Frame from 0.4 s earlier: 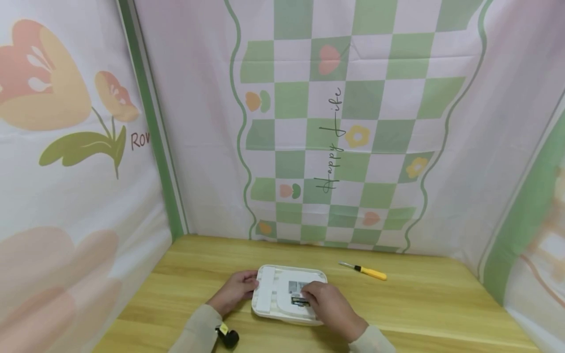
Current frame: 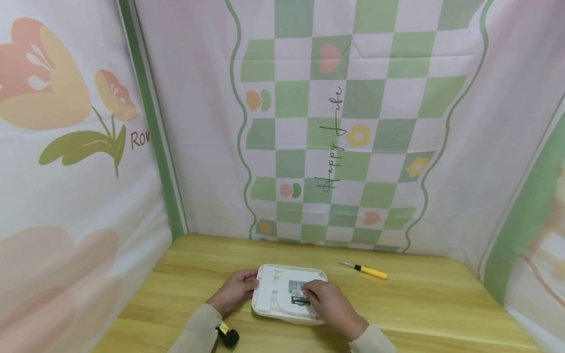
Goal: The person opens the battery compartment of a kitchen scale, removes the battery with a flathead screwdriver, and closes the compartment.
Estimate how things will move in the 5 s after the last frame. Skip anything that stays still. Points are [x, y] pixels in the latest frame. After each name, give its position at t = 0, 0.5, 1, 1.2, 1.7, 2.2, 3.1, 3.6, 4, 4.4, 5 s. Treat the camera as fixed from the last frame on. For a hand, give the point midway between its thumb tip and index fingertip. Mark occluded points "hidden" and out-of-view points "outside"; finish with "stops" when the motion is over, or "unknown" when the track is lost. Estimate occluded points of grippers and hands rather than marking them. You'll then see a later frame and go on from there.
white battery cover: [302, 290] [307, 288] [312, 286] [318, 284] [324, 278] [339, 274] [366, 271] [372, 277] [373, 280] [374, 283] [377, 286]
right hand: [314, 292] [321, 284] [326, 282] [331, 278] [341, 274] [354, 269] [382, 267] [387, 274] [389, 277] [390, 280] [394, 282]

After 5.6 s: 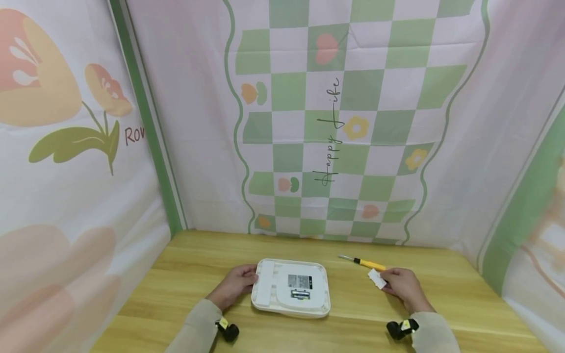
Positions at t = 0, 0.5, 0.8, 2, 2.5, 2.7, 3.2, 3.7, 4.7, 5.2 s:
yellow-handled screwdriver: [365, 263] [365, 263] [365, 263] [365, 263] [365, 263] [365, 263] [356, 262] [354, 258] [358, 247] [370, 239]
right hand: [394, 275] [396, 276] [397, 277] [398, 280] [398, 277] [398, 273] [387, 258] [384, 265] [384, 258] [389, 251]

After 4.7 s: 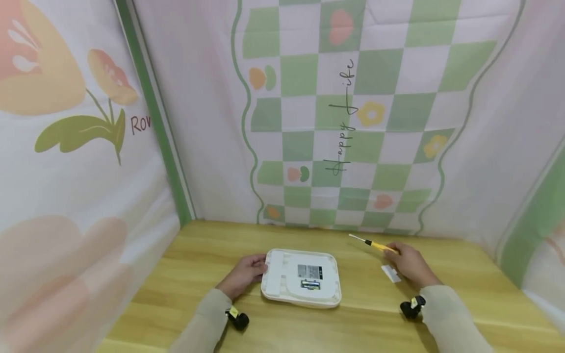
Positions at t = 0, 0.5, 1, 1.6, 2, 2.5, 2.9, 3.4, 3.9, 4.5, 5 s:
yellow-handled screwdriver: [375, 245] [385, 241] [392, 246] [386, 246] [387, 246] [368, 249] [364, 250] [362, 250] [356, 261] [345, 268] [342, 269]
right hand: [396, 250] [402, 244] [410, 239] [405, 237] [402, 237] [386, 241] [381, 241] [380, 243] [374, 251] [363, 261] [358, 261]

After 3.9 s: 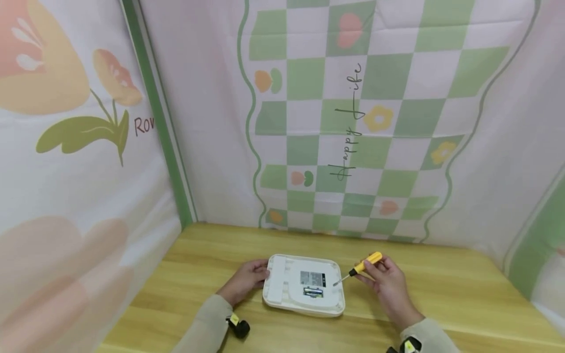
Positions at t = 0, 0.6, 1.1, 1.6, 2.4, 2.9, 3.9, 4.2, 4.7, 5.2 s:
yellow-handled screwdriver: [359, 268] [349, 275] [345, 276] [343, 276] [342, 275] [350, 281] stops
right hand: [378, 259] [367, 268] [362, 268] [360, 269] [354, 269] [366, 274] stops

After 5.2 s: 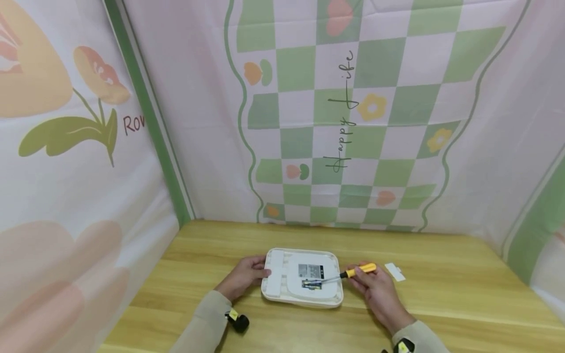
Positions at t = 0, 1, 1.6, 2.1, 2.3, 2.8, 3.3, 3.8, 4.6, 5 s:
yellow-handled screwdriver: [351, 273] [354, 271] [346, 273] [342, 272] [337, 270] [335, 271] [329, 270] [348, 276] stops
right hand: [368, 266] [371, 265] [361, 266] [355, 263] [348, 263] [344, 266] [338, 268] [363, 268] [367, 270] [367, 270]

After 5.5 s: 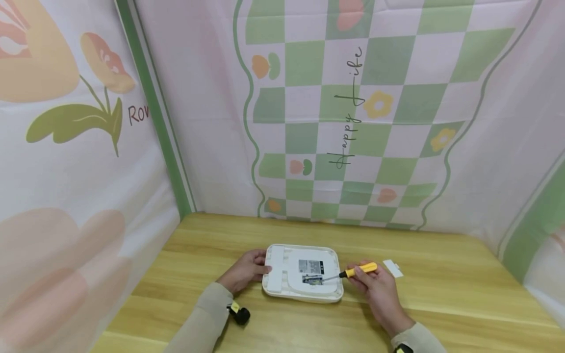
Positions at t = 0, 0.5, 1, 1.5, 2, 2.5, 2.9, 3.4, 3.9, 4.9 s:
yellow-handled screwdriver: [350, 273] [351, 274] [354, 273] [354, 268] [354, 266] [355, 265] [350, 263] [351, 264] [352, 258] [357, 253]
right hand: [367, 266] [367, 268] [370, 267] [370, 262] [371, 258] [373, 256] [369, 264] [368, 263] [366, 261] [370, 256]

